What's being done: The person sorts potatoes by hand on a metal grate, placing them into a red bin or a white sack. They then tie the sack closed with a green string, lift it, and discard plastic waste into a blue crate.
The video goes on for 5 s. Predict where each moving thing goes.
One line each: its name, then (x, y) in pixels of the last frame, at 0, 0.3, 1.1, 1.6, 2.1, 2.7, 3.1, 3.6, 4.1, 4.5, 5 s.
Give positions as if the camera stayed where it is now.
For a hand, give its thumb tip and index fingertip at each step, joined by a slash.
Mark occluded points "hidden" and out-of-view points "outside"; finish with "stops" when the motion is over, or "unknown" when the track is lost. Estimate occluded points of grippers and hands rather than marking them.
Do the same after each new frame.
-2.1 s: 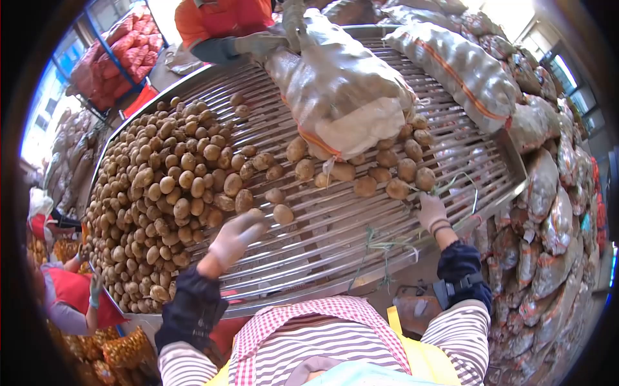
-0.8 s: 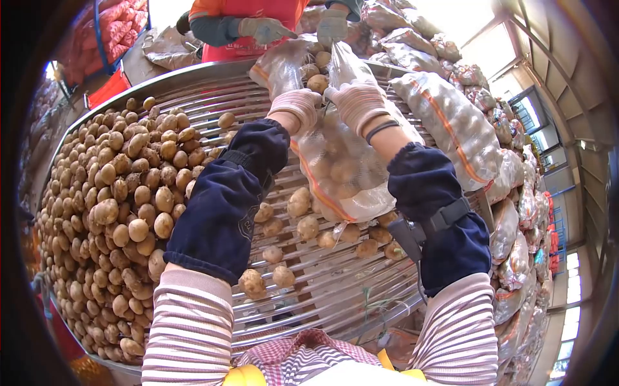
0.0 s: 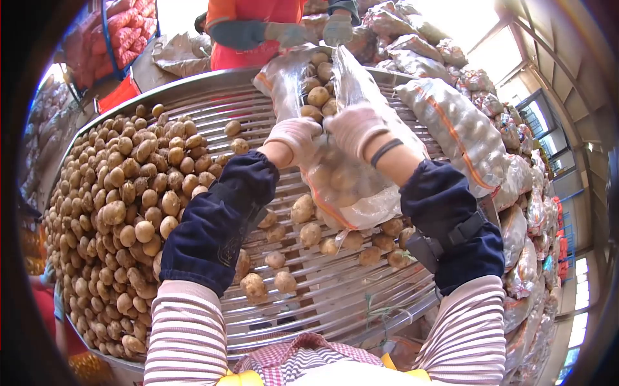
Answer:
white woven sack with orange stripes: (348, 159) (351, 171) (375, 157) (386, 171) (390, 165) (391, 159) (391, 163) (387, 164) (317, 143) (111, 241) (160, 201)
stained white paper sheet: (372, 206) (376, 206) (356, 206) (378, 198) (378, 198) (381, 195) (379, 196) (378, 197) hidden hidden hidden
small teal-handled knife: (328, 137) (333, 142) (350, 181) (389, 237) (408, 250) (444, 224) stops
sackful of potatoes: (322, 96) (321, 107) (330, 117) (337, 130) (334, 122) (331, 122) (329, 125) (322, 123) (244, 152) (118, 266) (180, 253)
left hand: (316, 143)/(317, 139) (310, 161)/(315, 157) (329, 200)/(333, 195) (329, 232)/(334, 226) (337, 238)/(336, 224) (382, 241)/(368, 223) (388, 233)/(375, 219) (385, 231)/(373, 222) (304, 270)/(300, 260) (186, 303)/(189, 291) (156, 329)/(177, 327)
right hand: (342, 132)/(339, 130) (350, 144)/(346, 142) (375, 199)/(367, 189) (394, 234)/(386, 219) (423, 245)/(420, 230) (417, 173)/(421, 171) (419, 179)/(420, 179) (414, 174)/(404, 177) (366, 199)/(364, 189) (110, 312)/(116, 310) (228, 264)/(249, 253)

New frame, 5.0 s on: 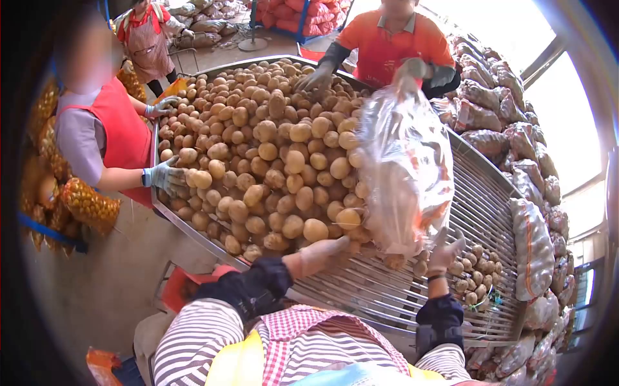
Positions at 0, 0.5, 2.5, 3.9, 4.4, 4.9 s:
white woven sack with orange stripes: (406, 169) (445, 177) (353, 84) (510, 286) (457, 273) (424, 270)
stained white paper sheet: hidden hidden (340, 125) (368, 74) (425, 250) (410, 251)
left hand: (346, 237)/(354, 247) (436, 234)/(424, 246) (294, 144)/(283, 143) (366, 91)/(343, 87) (403, 264)/(412, 276) (394, 273)/(392, 271)
right hand: (436, 228)/(447, 230) (438, 234)/(431, 228) (409, 57)/(406, 55) (537, 328)/(543, 329) (378, 331)/(373, 328) (432, 267)/(438, 259)

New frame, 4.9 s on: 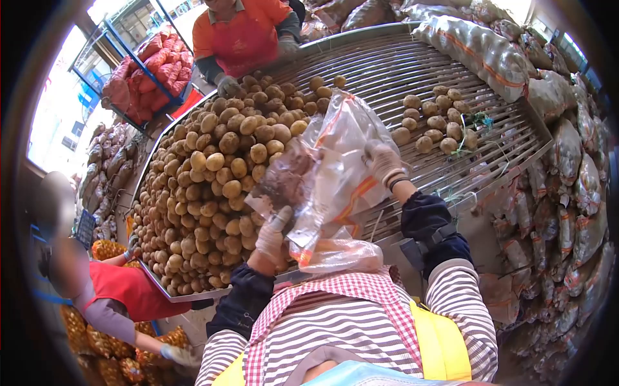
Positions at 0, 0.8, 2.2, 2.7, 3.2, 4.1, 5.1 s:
white woven sack with orange stripes: (340, 174) (389, 210) (405, 179) (396, 182) (386, 185) (478, 248) (499, 297)
stained white paper sheet: (288, 179) (342, 134) (334, 134) (254, 159) (322, 125) (331, 141) (496, 172)
left hand: (287, 208)/(297, 205) (331, 180)/(333, 167) (344, 168)/(338, 154) (245, 181)/(248, 176) (317, 159)/(313, 150) (323, 161)/(320, 147) (502, 201)/(496, 193)
right hand: (361, 161)/(362, 149) (379, 157)/(381, 149) (424, 141)/(424, 138) (391, 207)/(383, 184) (395, 164)/(386, 152) (490, 233)/(496, 219) (496, 295)/(495, 295)

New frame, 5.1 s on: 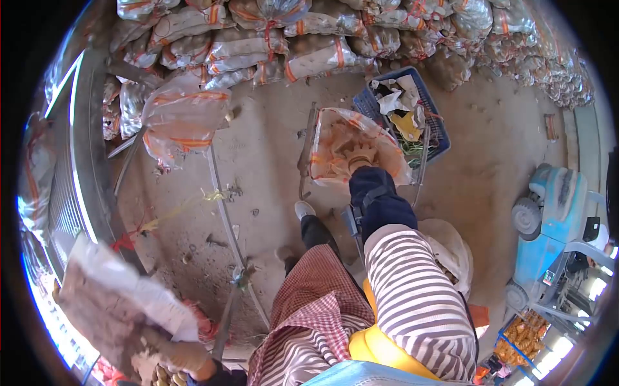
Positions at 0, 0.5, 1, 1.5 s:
white woven sack with orange stripes: (353, 150) (370, 158) (392, 169) (385, 167)
stained white paper sheet: (121, 304) (365, 165) (455, 84) (433, 93)
left hand: (149, 325)/(143, 316) (349, 229)/(354, 210) (379, 135)/(369, 134) (395, 151)/(388, 157)
right hand: (347, 158)/(347, 153) (384, 205)/(384, 134) (456, 104)/(470, 94) (446, 152)/(428, 161)

